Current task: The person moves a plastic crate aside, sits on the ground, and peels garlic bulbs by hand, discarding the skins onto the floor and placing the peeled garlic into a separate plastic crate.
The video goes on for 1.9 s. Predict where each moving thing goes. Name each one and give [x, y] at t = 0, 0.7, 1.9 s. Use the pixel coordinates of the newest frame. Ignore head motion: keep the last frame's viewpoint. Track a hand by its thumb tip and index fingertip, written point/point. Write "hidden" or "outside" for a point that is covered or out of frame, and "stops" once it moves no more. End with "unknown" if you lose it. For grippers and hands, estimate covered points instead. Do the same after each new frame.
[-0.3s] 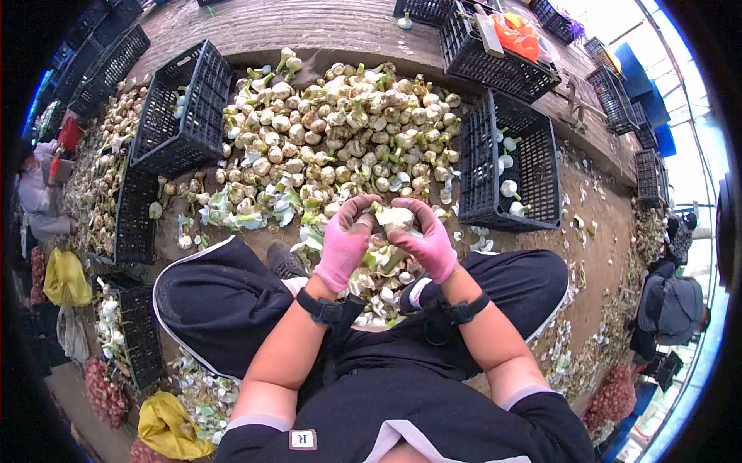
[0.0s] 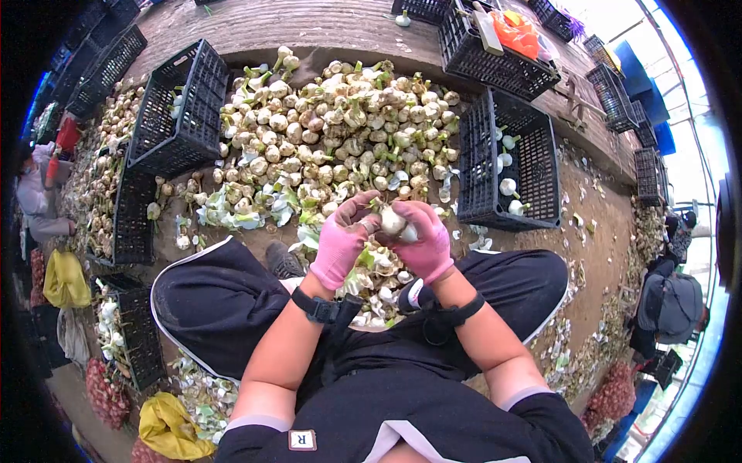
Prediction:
white garlic bulb: [393, 221] [390, 245] [385, 211]
left hand: [377, 218]/[377, 194] [364, 236]/[375, 228] [377, 227]/[377, 215]
right hand: [383, 239]/[398, 205] [383, 247]/[382, 262] [396, 221]/[391, 216]

